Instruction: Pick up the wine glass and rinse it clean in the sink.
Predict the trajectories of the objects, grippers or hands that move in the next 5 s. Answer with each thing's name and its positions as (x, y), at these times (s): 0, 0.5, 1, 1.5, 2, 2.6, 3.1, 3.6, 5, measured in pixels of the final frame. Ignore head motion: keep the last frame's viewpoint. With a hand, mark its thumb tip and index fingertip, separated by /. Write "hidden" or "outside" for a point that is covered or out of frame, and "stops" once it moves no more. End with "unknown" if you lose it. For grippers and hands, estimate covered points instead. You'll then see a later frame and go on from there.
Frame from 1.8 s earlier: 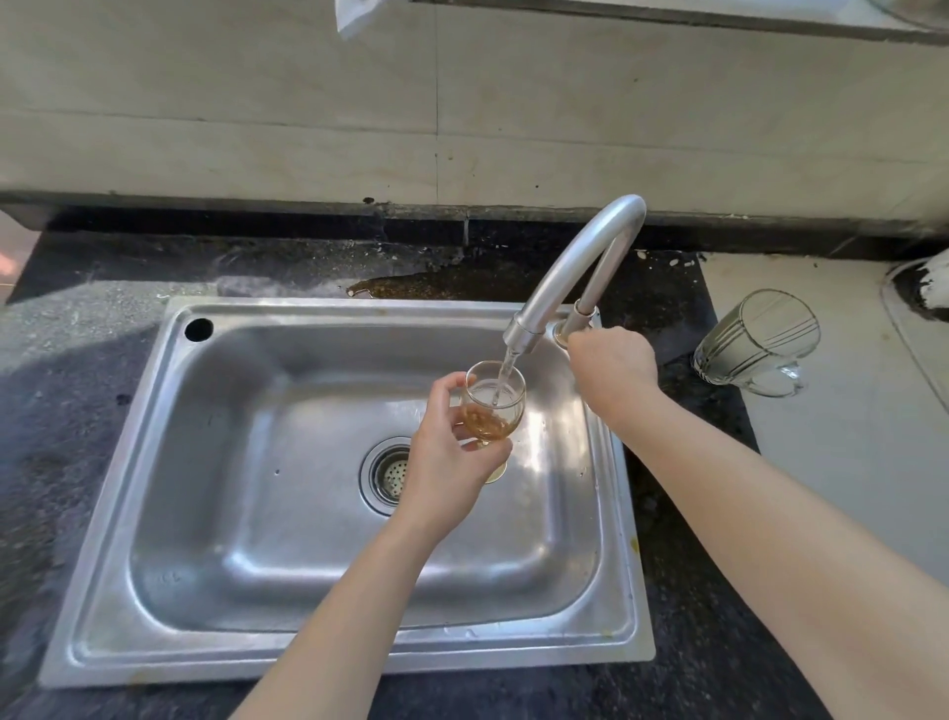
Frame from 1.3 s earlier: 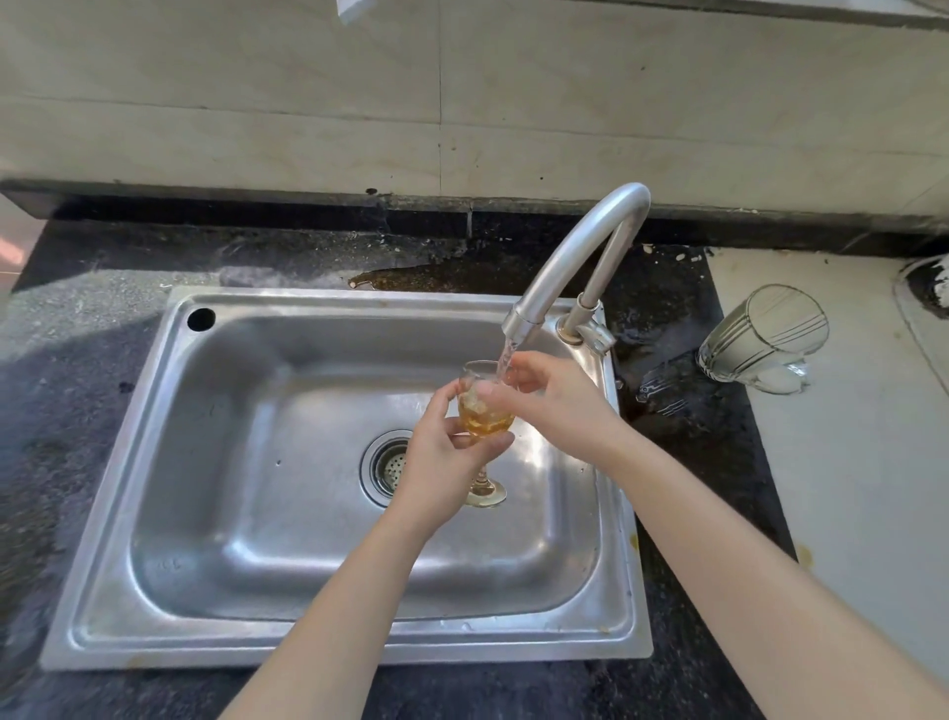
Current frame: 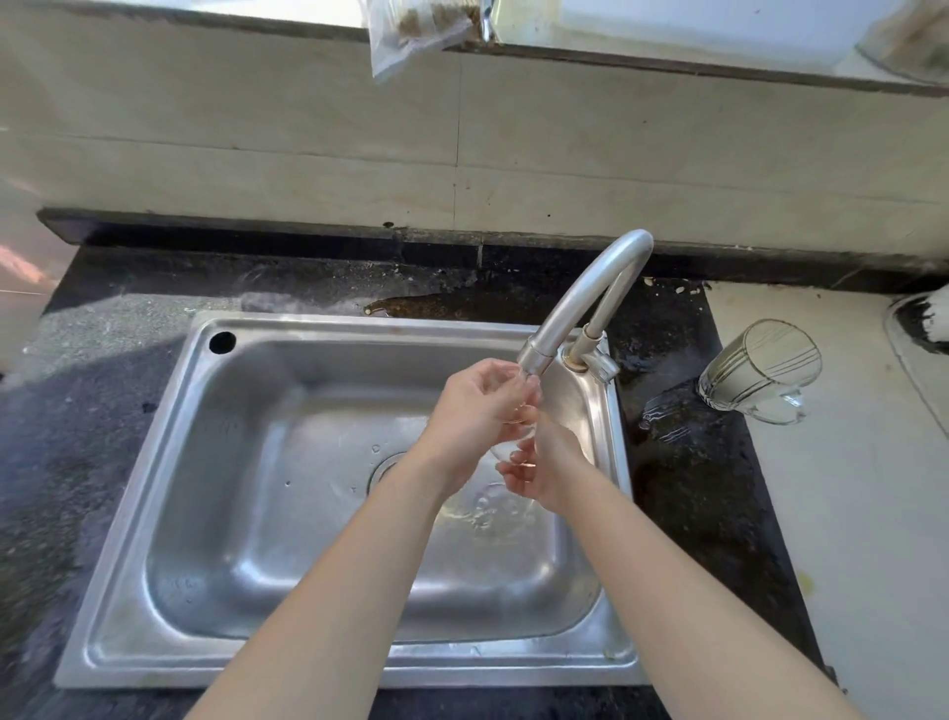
stemmed wine glass: (519, 428) (523, 425) (523, 431) (483, 402) (467, 409) (467, 416) (473, 417) (479, 415) (504, 416)
left hand: (536, 373)/(534, 383) (517, 366)/(530, 376) (510, 348)/(507, 387) (453, 424)/(454, 428) (440, 413)/(437, 447) (454, 429)/(462, 454) (469, 434)/(474, 456) (464, 426)/(466, 449) (490, 370)/(482, 372)
right hand: (525, 412)/(509, 437) (534, 408)/(527, 439) (560, 413)/(546, 430) (514, 373)/(496, 384) (469, 356)/(481, 409) (481, 351)/(495, 417) (476, 355)/(492, 414) (484, 353)/(482, 356) (587, 379)/(606, 357)

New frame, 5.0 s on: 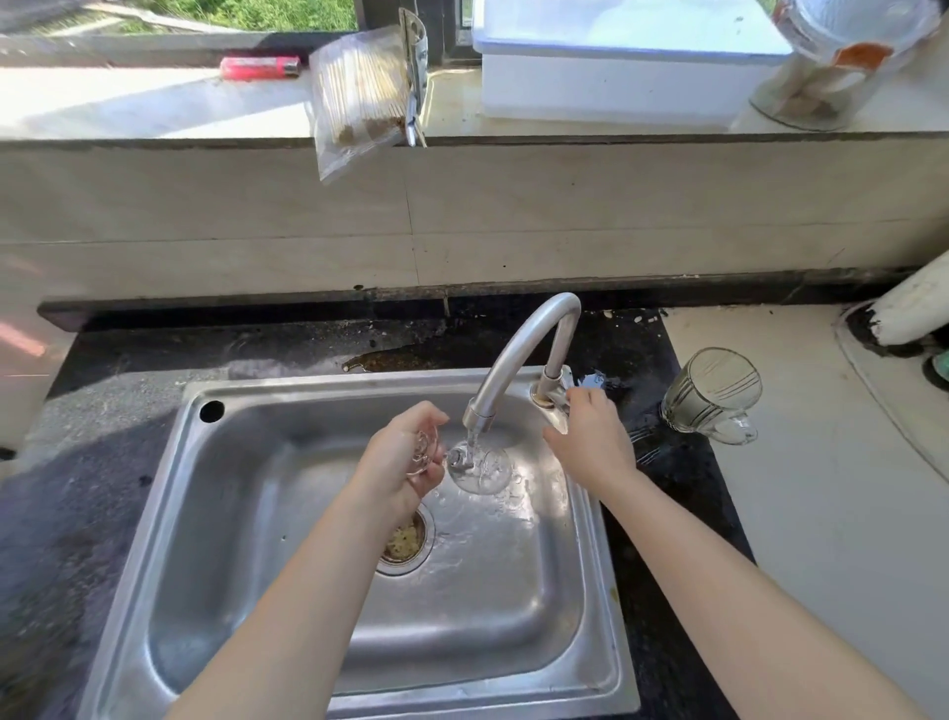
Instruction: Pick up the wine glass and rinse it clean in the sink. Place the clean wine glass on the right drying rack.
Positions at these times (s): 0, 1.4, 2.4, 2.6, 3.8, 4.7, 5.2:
stemmed wine glass: (467, 465) (489, 512) (556, 569) (658, 631) hidden hidden hidden
left hand: (450, 423)/(444, 425) (504, 455)/(501, 489) (440, 588)/(455, 541) (524, 614)/(545, 585) unknown
right hand: (550, 417)/(567, 394) (468, 544)/(462, 525) (537, 566)/(526, 561) (636, 622)/(604, 624) unknown

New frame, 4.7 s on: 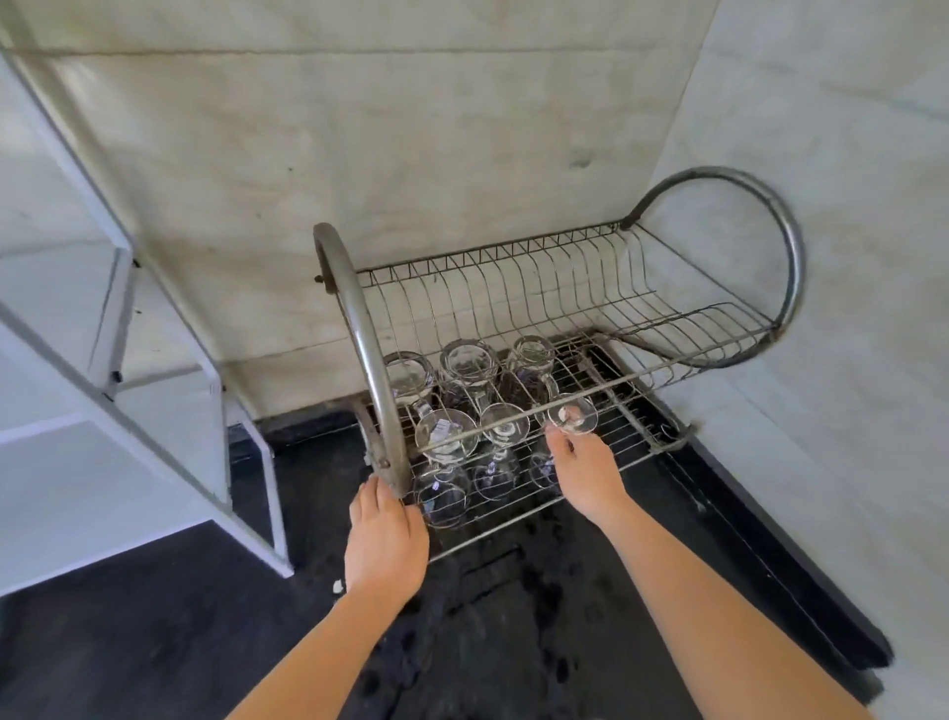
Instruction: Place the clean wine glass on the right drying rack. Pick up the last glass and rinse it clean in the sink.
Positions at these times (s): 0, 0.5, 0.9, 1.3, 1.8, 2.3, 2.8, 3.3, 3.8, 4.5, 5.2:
left hand: (401, 508)/(387, 495) (403, 509)/(392, 506) (397, 503)/(384, 493) (311, 610)/(303, 582) unknown
right hand: (553, 427)/(550, 459) (537, 419)/(546, 455) (544, 441)/(566, 425) (486, 565)/(508, 530) outside unknown

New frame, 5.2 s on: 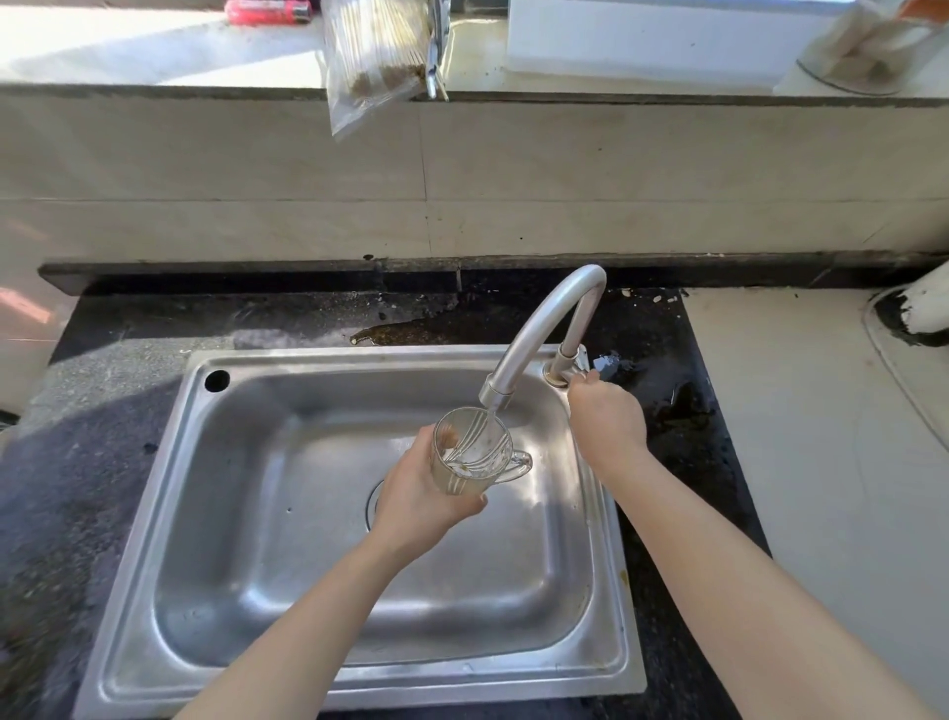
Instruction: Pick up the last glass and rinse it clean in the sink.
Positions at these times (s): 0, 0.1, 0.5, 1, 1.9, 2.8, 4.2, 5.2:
ribbed glass mug with handle: (472, 453) (471, 454) (469, 457) (463, 457) (467, 476) (486, 464) (473, 440) (473, 454)
left hand: (485, 501)/(460, 441) (486, 503)/(461, 442) (483, 504)/(458, 445) (483, 514)/(462, 454) (424, 437)/(459, 451) (470, 418)/(496, 423) (431, 397)/(425, 424) (436, 403)/(433, 433)
right hand: (598, 398)/(587, 382) (596, 399)/(585, 381) (593, 399)/(582, 376) (509, 451)/(500, 474) (496, 458)/(498, 499) (537, 446)/(536, 469) (487, 397)/(484, 404) (473, 401)/(468, 424)

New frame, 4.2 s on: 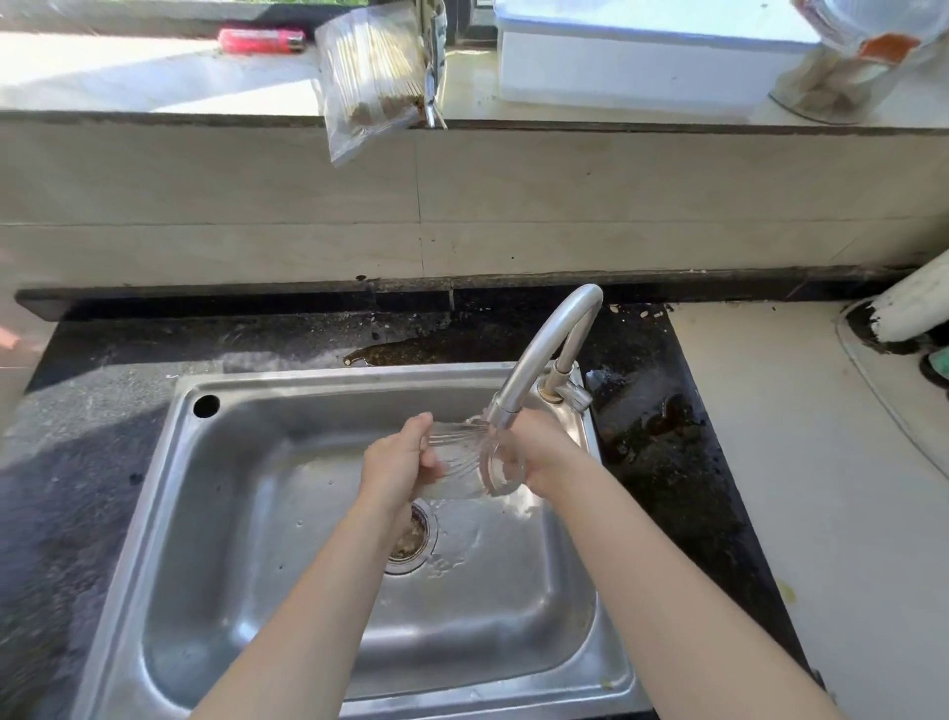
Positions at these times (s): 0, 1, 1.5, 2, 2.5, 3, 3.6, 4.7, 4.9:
ribbed glass mug with handle: (472, 459) (470, 474) (466, 468) (472, 467) (509, 470) (510, 466) (510, 455) (488, 459) (466, 459)
left hand: (430, 417)/(425, 445) (436, 424)/(435, 454) (440, 420)/(434, 442) (455, 425)/(476, 434) (511, 407)/(519, 411) (515, 399)/(518, 414) (522, 397)/(508, 412) (499, 412)/(476, 398) (457, 375)/(477, 404)
right hand: (486, 416)/(484, 422) (473, 420)/(470, 444) (464, 402)/(443, 426) (501, 431)/(508, 458) (532, 434)/(547, 475) (529, 427)/(550, 467) (531, 426)/(528, 435) (517, 406)/(498, 430) (507, 422)/(497, 436)

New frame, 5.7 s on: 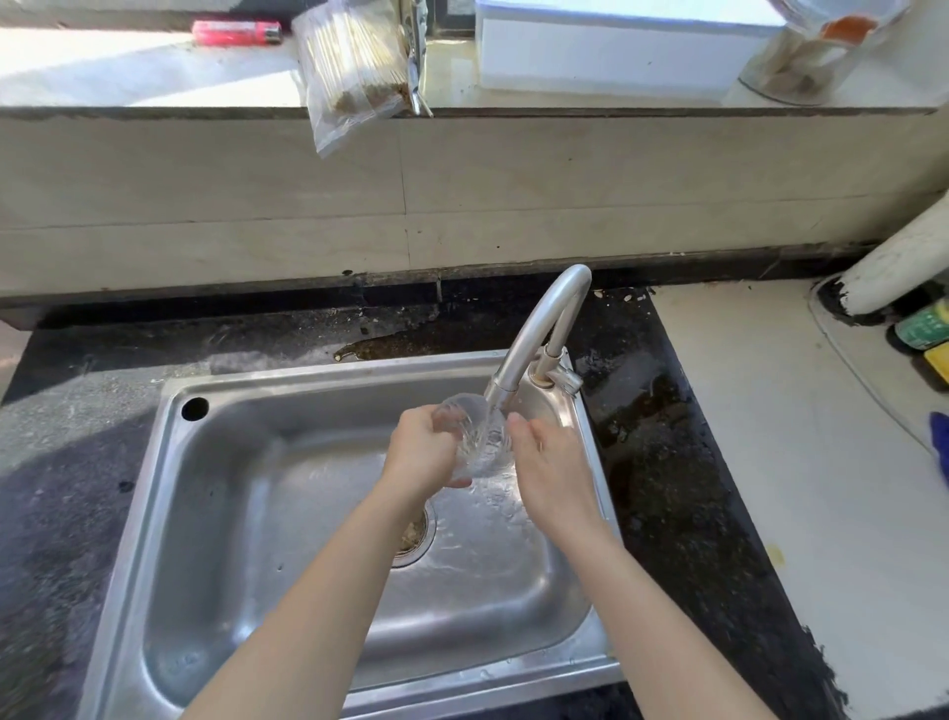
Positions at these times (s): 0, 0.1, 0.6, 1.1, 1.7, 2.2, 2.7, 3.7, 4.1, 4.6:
ribbed glass mug with handle: (473, 436) (480, 444) (473, 470) (472, 466) (481, 476) (487, 458) (482, 451) (504, 531) (502, 592) (490, 588)
left hand: (440, 441)/(466, 417) (443, 453)/(466, 434) (437, 416)/(475, 438) (422, 427)/(468, 446) (475, 419)/(488, 427) (436, 397)/(508, 433) (428, 402)/(502, 432) (483, 489)/(503, 524) (483, 541)/(502, 582) (460, 556)/(474, 587)
right hand: (515, 412)/(515, 455) (521, 412)/(534, 463) (506, 435)/(533, 454) (502, 427)/(532, 445) (510, 432)/(511, 445) (552, 389)/(565, 367) (573, 368)/(570, 375) (532, 515)/(572, 558) (535, 593)/(581, 645) (546, 605)/(563, 639)

